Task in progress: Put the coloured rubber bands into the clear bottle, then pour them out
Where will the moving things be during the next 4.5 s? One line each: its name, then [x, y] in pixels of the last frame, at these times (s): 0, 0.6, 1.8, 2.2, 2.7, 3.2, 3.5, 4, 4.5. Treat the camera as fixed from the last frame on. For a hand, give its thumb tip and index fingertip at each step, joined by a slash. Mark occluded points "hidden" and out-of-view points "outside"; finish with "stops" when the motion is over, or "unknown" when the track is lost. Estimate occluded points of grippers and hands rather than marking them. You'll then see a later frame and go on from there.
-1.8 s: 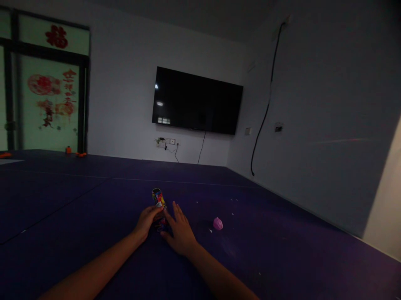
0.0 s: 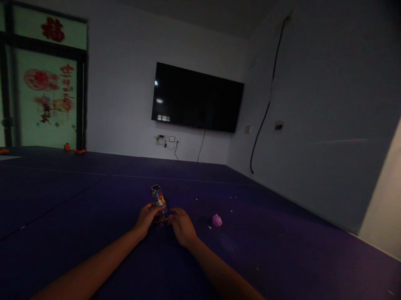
right hand: [171, 218]/[166, 225] [161, 229]/[164, 208] [166, 226]/[164, 210] [162, 231]/[166, 209] [165, 230]/[164, 211] [173, 212]/[170, 223] [173, 210]/[171, 227] [182, 209]/[182, 218] [167, 220]/[163, 214]

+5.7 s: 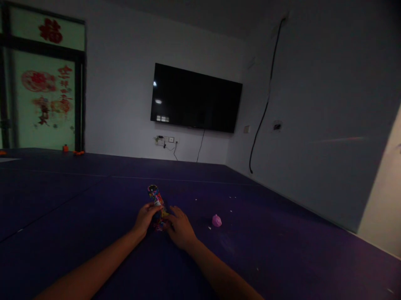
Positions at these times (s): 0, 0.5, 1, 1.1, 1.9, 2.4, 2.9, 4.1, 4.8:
right hand: [165, 226]/[163, 218] [161, 233]/[165, 207] [161, 233]/[163, 210] [161, 233]/[162, 211] [167, 220]/[163, 221] [172, 212]/[167, 227] [160, 233]/[164, 208] [163, 230]/[162, 218] [164, 233]/[165, 205]

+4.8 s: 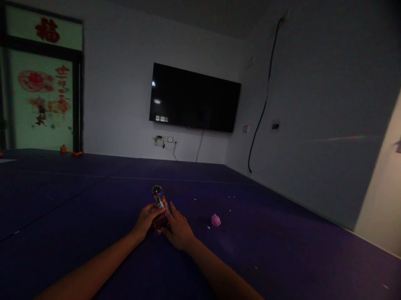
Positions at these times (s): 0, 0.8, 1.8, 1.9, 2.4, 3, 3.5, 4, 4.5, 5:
right hand: [163, 233]/[164, 205] [163, 231]/[161, 212] [169, 222]/[164, 217] [169, 223]/[164, 218] [174, 223]/[167, 222] [172, 225]/[162, 212] [167, 229]/[166, 204] [163, 230]/[162, 211] [164, 225]/[162, 216] [168, 215]/[165, 221]

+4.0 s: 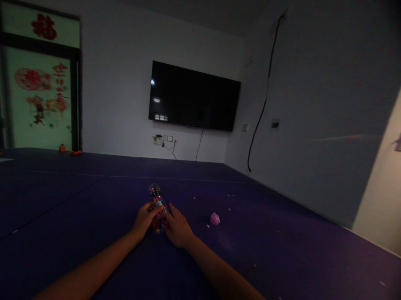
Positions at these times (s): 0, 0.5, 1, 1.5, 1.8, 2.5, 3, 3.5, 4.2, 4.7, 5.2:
right hand: [163, 229]/[162, 210] [164, 224]/[162, 215] [168, 214]/[165, 220] [160, 227]/[160, 210] [159, 231]/[159, 208] [159, 231]/[162, 208] [161, 228]/[160, 213] [172, 210]/[167, 219] [174, 210]/[171, 219] [164, 219]/[161, 210] [158, 227]/[163, 204]

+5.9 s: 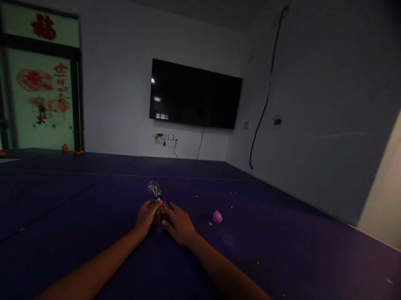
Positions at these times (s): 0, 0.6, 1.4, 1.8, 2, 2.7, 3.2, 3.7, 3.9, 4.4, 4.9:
clear plastic bottle: [156, 194] [154, 194] [161, 197] [157, 195] [158, 193] [170, 200] [171, 198] [171, 190] [165, 190] [158, 195] [154, 195]
left hand: [162, 201]/[161, 204] [161, 199]/[160, 203] [166, 205]/[166, 205] [163, 202]/[161, 204] [161, 200]/[159, 203] [163, 203]/[162, 203] [163, 196]/[158, 193] [171, 194]/[167, 188] [166, 192]/[162, 189] [159, 200]/[157, 194] [155, 199]/[149, 190]
right hand: [161, 224]/[162, 210] [165, 221]/[163, 213] [162, 228]/[164, 204] [163, 227]/[163, 208] [164, 226]/[162, 213] [166, 218]/[161, 216] [173, 208]/[170, 228] [184, 203]/[176, 214] [178, 206]/[173, 213] [170, 217]/[166, 210] [168, 219]/[162, 211]

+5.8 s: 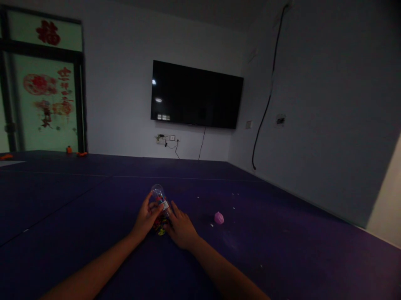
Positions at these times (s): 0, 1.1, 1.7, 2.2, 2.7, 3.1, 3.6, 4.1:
clear plastic bottle: [160, 199] [158, 197] [154, 196] [154, 197] [156, 198] [146, 196] [143, 199] [147, 199]
left hand: [162, 204]/[153, 192] [161, 205]/[150, 188] [156, 201]/[141, 190] [157, 201]/[143, 190] [159, 204]/[149, 188] [149, 198]/[136, 192] [144, 197]/[136, 195] [147, 198]/[144, 197]
right hand: [165, 228]/[164, 208] [169, 223]/[165, 216] [168, 224]/[163, 212] [168, 225]/[162, 211] [168, 223]/[164, 215] [176, 214]/[171, 213] [176, 209]/[174, 224] [172, 216]/[170, 232]

